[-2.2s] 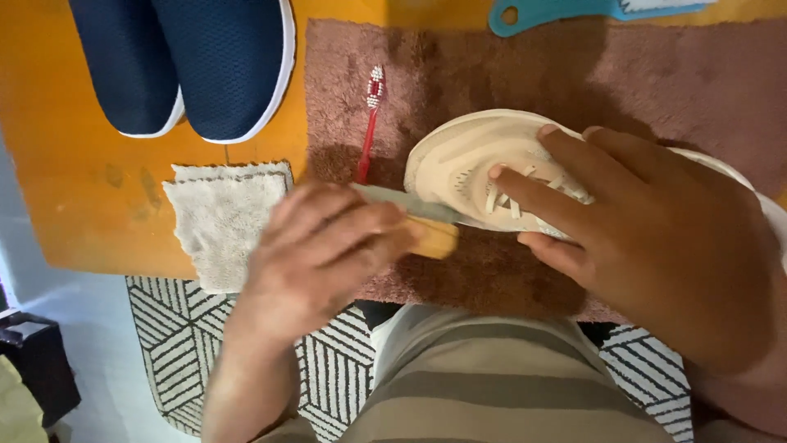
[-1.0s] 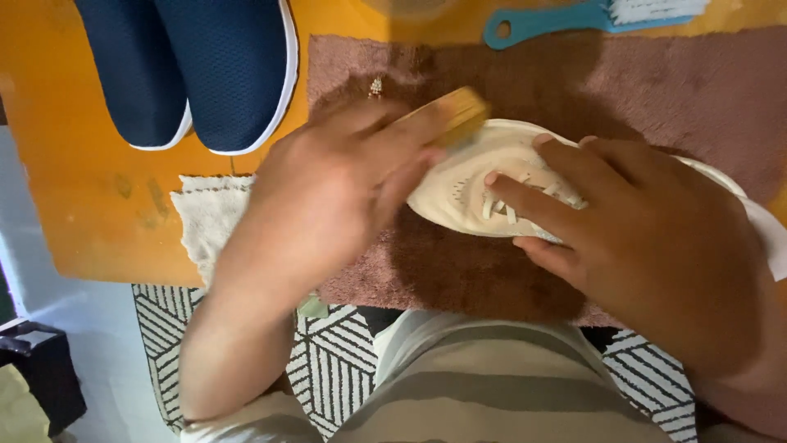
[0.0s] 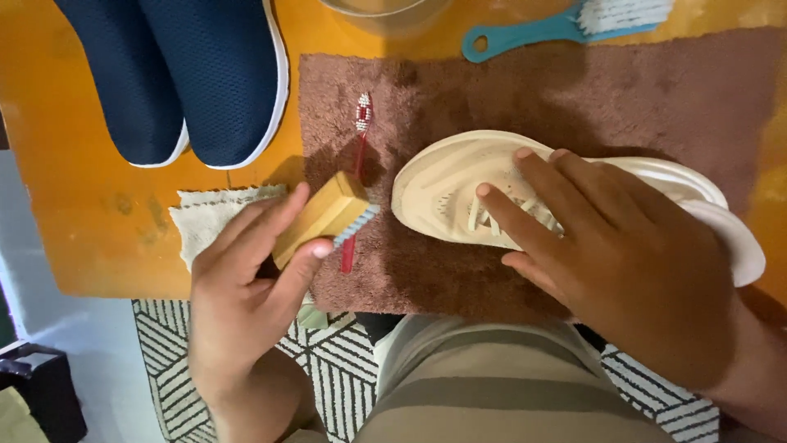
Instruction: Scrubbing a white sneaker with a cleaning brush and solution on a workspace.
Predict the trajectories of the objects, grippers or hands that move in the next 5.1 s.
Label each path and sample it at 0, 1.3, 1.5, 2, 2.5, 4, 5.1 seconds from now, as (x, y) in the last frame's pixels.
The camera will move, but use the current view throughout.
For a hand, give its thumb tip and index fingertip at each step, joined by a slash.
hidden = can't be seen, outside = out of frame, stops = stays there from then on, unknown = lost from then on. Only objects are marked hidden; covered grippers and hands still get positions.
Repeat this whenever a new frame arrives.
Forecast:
white sneaker: (559, 203) (585, 211) (585, 213) (587, 214) (586, 214) (569, 212) (553, 213)
wooden scrub brush: (326, 221) (480, 150) (489, 168) (475, 167) (484, 156) (512, 274) (399, 277)
left hand: (327, 248)/(298, 188) (482, 187)/(492, 140) (485, 196)/(501, 152) (471, 196)/(480, 152) (485, 185)/(490, 146) (511, 304)/(524, 290) (402, 295)/(404, 257)
right hand: (512, 241)/(500, 194) (539, 268)/(499, 227) (539, 267)/(499, 227) (541, 262)/(500, 227) (540, 270)/(500, 230) (553, 211)/(566, 201) (629, 247)/(635, 236)

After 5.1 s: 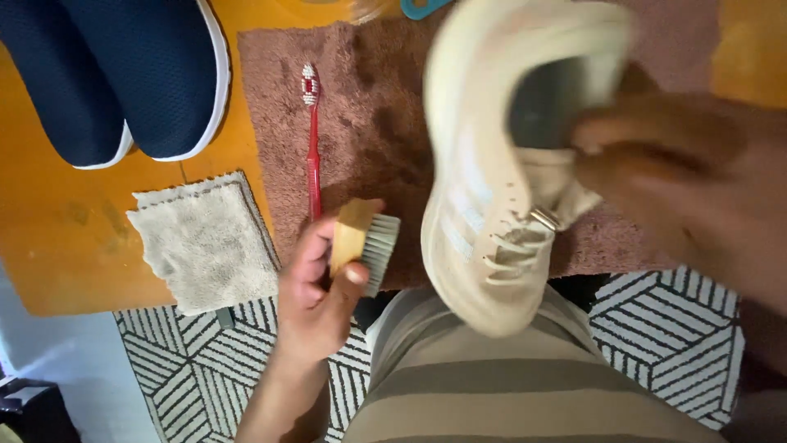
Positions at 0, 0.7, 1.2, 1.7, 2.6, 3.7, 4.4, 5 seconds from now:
white sneaker: (510, 160) (464, 144) stops
wooden scrub brush: (363, 246) (376, 233) (479, 259) (480, 225) (412, 181) (408, 189) (414, 224) (396, 200)
left hand: (366, 263)/(367, 225) (389, 252)/(367, 209) (472, 276)/(481, 241) (469, 237)/(476, 210) (408, 212)/(390, 156) (414, 220)/(389, 163) (411, 246)/(396, 195) (398, 234)/(383, 174)
right hand: (589, 184)/(593, 171) (516, 149)/(490, 104) (454, 132)/(483, 104) (458, 106)/(485, 94) (450, 129)/(469, 101) (457, 118)/(465, 95) (462, 121)/(462, 95) (466, 120)/(467, 94)

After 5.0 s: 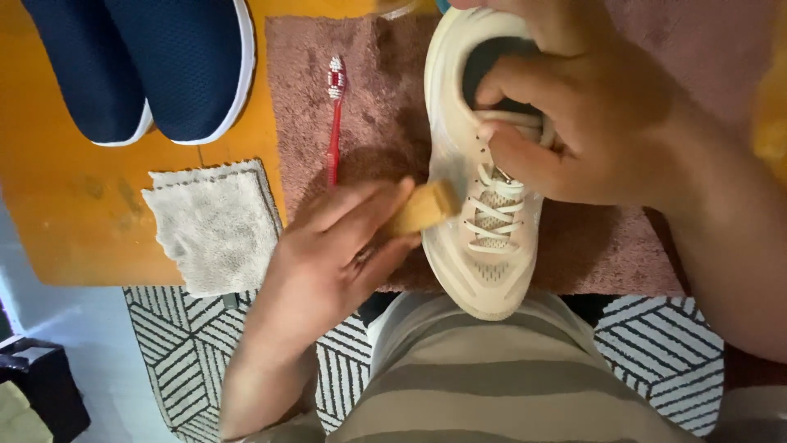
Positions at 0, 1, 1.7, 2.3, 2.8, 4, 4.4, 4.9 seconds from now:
white sneaker: (486, 155) (481, 155) (482, 155) (481, 156) (489, 174) (497, 162) (491, 162) (489, 162)
wooden scrub brush: (414, 209) (399, 177) (421, 202) (427, 259) (457, 293) (628, 208) (563, 158) (564, 150)
left hand: (413, 243)/(404, 183) (399, 185)/(393, 135) (425, 236)/(403, 176) (431, 291)/(419, 235) (449, 336)/(439, 261) (515, 150)/(498, 113) (499, 144)/(491, 118) (497, 142)/(494, 118)
right hand: (494, 132)/(497, 105) (500, 132)/(507, 103) (499, 129)/(510, 110) (498, 129)/(508, 107) (531, 252)/(515, 159) (645, 225)/(636, 151) (541, 197)/(609, 112) (547, 190)/(587, 122)

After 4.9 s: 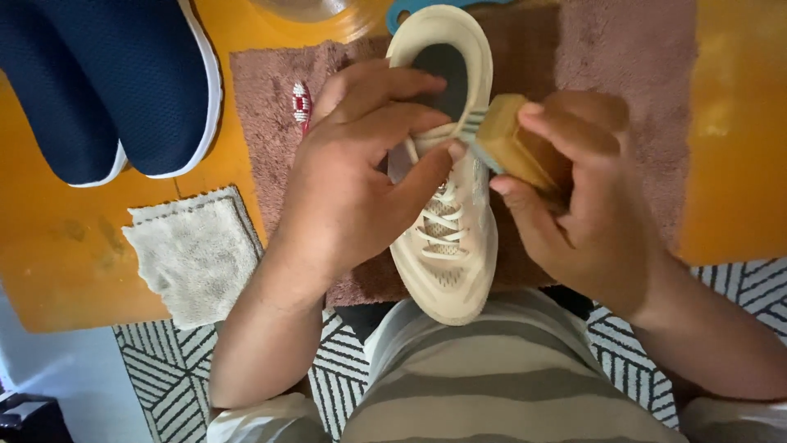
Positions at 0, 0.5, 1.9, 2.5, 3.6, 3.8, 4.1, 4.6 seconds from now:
wooden scrub brush: (514, 148) (525, 122) (550, 201) (421, 299) (443, 319) (433, 283) (426, 283) (347, 193)
left hand: (450, 146)/(442, 124) (456, 141)/(442, 124) (453, 233)/(450, 167) (412, 329)/(405, 277) (431, 339)/(441, 294) (429, 318)/(430, 273) (420, 308)/(420, 265) (351, 224)/(311, 177)
right hand: (505, 187)/(529, 120) (519, 166)/(551, 96) (566, 194)/(528, 113) (464, 260)/(426, 214) (455, 245)/(427, 196) (452, 244)/(421, 195) (458, 237)/(422, 196) (459, 235)/(455, 148)

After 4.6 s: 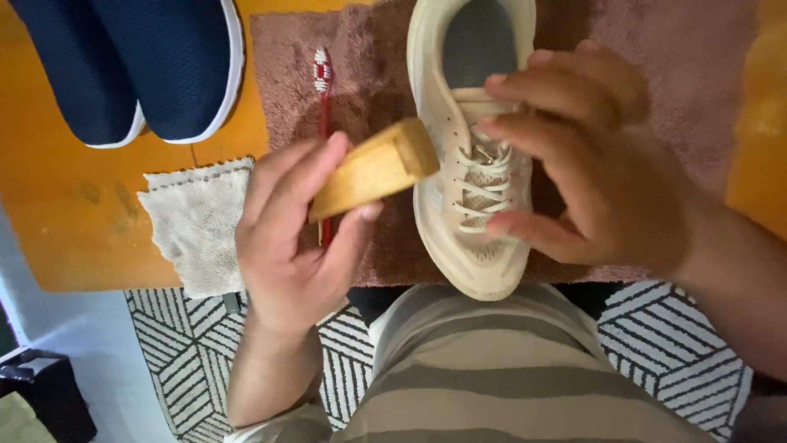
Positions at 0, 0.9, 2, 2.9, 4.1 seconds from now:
white sneaker: (473, 141) (466, 136) (478, 121) stops
wooden scrub brush: (373, 170) (405, 120) (372, 4) (402, 42) outside
left hand: (373, 203)/(337, 149) (406, 165)/(365, 98) (358, 50)/outside (384, 72)/(367, 13) (376, 27)/outside
right hand: (485, 222)/(491, 129) (486, 147)/(490, 88) (481, 150)/(483, 90) (483, 149)/(480, 89) (480, 158)/(469, 96)

